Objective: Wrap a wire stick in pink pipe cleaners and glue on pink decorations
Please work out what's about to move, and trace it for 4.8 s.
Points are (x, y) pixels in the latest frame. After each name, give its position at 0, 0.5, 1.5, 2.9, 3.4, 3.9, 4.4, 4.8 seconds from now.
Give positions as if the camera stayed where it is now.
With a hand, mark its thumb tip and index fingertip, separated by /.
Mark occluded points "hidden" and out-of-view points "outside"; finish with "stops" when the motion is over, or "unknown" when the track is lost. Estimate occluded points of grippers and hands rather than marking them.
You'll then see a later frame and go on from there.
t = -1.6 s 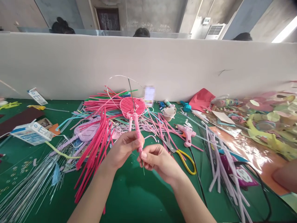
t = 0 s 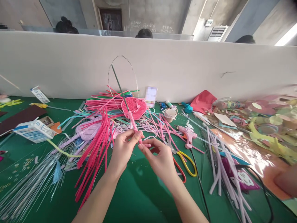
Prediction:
pink-wrapped wire stick with hoop: (131, 118) (132, 117) (136, 116) (128, 117) (134, 116) (137, 114) stops
left hand: (143, 131)/(143, 138) (142, 136)/(142, 147) (145, 131)/(142, 130) (137, 138)/(136, 142) (144, 131)/(143, 133) (145, 131)/(145, 132) (143, 128)/(144, 132) (144, 131)/(142, 134)
right hand: (139, 145)/(141, 147) (142, 151)/(139, 157) (144, 145)/(144, 148) (140, 156)/(138, 162) (143, 146)/(141, 149) (144, 147)/(141, 149) (150, 141)/(141, 149) (140, 146)/(138, 152)

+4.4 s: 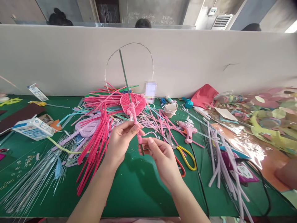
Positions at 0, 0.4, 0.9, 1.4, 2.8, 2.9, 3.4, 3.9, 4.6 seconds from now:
pink-wrapped wire stick with hoop: (133, 109) (134, 111) (121, 116) (122, 119) (126, 116) (125, 116) (126, 113) (127, 118) (125, 118)
pink pipe cleaner: hidden hidden hidden hidden (225, 109) (201, 123) (171, 133) (186, 133) (176, 130)
left hand: (141, 124)/(142, 128) (141, 127)/(141, 129) (128, 127)/(128, 131) (126, 127)/(126, 132) (131, 131)/(132, 126) (130, 131)/(131, 125) (134, 131)/(133, 123) (138, 136)/(136, 124) (141, 138)/(137, 127)
right hand: (147, 137)/(139, 144) (138, 142)/(136, 148) (153, 118)/(151, 119) (167, 128)/(169, 126) (194, 117)/(190, 113) (184, 123)/(178, 124) (160, 132)/(153, 135) (162, 134)/(155, 135) (141, 138)/(142, 139)

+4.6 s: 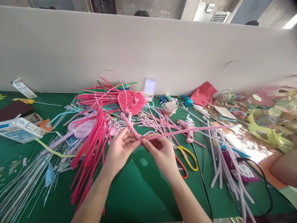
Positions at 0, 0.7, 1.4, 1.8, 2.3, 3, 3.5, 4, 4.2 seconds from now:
pink-wrapped wire stick with hoop: (124, 118) (109, 129) (101, 131) (91, 141) (101, 130) (89, 136) (85, 130) (89, 125) (91, 126)
pink pipe cleaner: (181, 131) (158, 121) (155, 144) (180, 169) (149, 137) (140, 140) (131, 145) (138, 137) (134, 143)
left hand: (142, 140)/(137, 127) (143, 140)/(133, 126) (141, 136)/(134, 125) (136, 131)/(127, 126) (143, 147)/(136, 136) (137, 133)/(130, 131) (134, 134)/(125, 129) (134, 140)/(129, 136) (135, 135)/(128, 134)
right hand: (143, 140)/(143, 141) (147, 144)/(142, 140) (143, 142)/(134, 140) (143, 143)/(135, 142) (152, 136)/(144, 143) (146, 146)/(140, 150) (135, 152)/(133, 163) (141, 138)/(138, 143) (135, 150)/(137, 160)

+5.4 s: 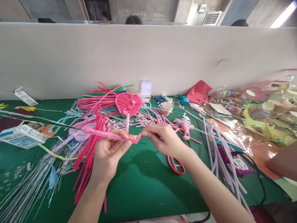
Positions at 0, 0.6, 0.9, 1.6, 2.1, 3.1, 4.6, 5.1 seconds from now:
pink-wrapped wire stick with hoop: (89, 131) (93, 126) (90, 126) (96, 125) (97, 125) (99, 124) (96, 123) (92, 123)
pink pipe cleaner: (139, 136) (138, 137) (135, 141) (139, 140) (139, 141) (139, 142) (139, 141) (135, 145)
left hand: (132, 140)/(128, 139) (131, 138)/(125, 137) (132, 136)/(126, 136) (130, 139)/(124, 140) (131, 139)/(124, 139) (130, 139)/(123, 137) (128, 136)/(124, 136) (128, 134)/(122, 134)
right hand: (143, 134)/(142, 141) (141, 138)/(140, 145) (140, 146)/(136, 151) (148, 139)/(143, 144) (149, 139)/(144, 143) (148, 142)/(143, 146) (151, 140)/(145, 142) (142, 150)/(140, 155)

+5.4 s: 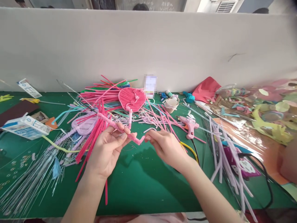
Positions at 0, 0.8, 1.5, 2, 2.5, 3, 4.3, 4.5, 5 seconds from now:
pink-wrapped wire stick with hoop: (102, 116) (103, 115) (105, 109) (111, 104) (119, 106) (123, 111) (103, 104) (108, 103) (120, 104)
pink pipe cleaner: (142, 140) (144, 139) (144, 135) (137, 146) (133, 152) (139, 152) (144, 141) (147, 143) (148, 150)
left hand: (130, 133)/(123, 131) (134, 132)/(130, 132) (130, 131)/(131, 125) (124, 128)/(130, 128) (127, 129)/(134, 129) (132, 132)/(136, 130) (130, 127)/(132, 128) (135, 128)/(134, 131) (139, 132)/(140, 132)
right hand: (150, 137)/(145, 143) (155, 136)/(148, 139) (168, 137)/(164, 133) (164, 142)/(162, 136) (141, 152)/(140, 146) (145, 151)/(139, 152) (151, 140)/(147, 146) (154, 138)/(150, 144) (154, 141)/(151, 147)

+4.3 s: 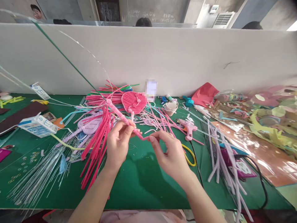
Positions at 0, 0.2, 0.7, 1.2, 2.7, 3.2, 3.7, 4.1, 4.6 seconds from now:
pink-wrapped wire stick with hoop: (111, 105) (116, 104) (126, 105) (124, 106) (137, 108) stops
pink pipe cleaner: (145, 138) (148, 140) (148, 146) (139, 149) (146, 161) (149, 161) stops
left hand: (134, 125)/(135, 126) (137, 126)/(137, 128) (141, 129)/(141, 129) (136, 127)/(140, 128) (145, 133)/(147, 137) (146, 135)/(149, 137) (145, 134)/(150, 130) (146, 135)/(150, 129) (146, 135)/(151, 132)
right hand: (152, 137)/(148, 143) (154, 135)/(151, 141) (154, 138)/(152, 144) (154, 134)/(151, 135) (143, 141)/(138, 146) (143, 141)/(143, 147) (144, 142)/(142, 148) (143, 142)/(145, 148) (144, 142)/(146, 148)

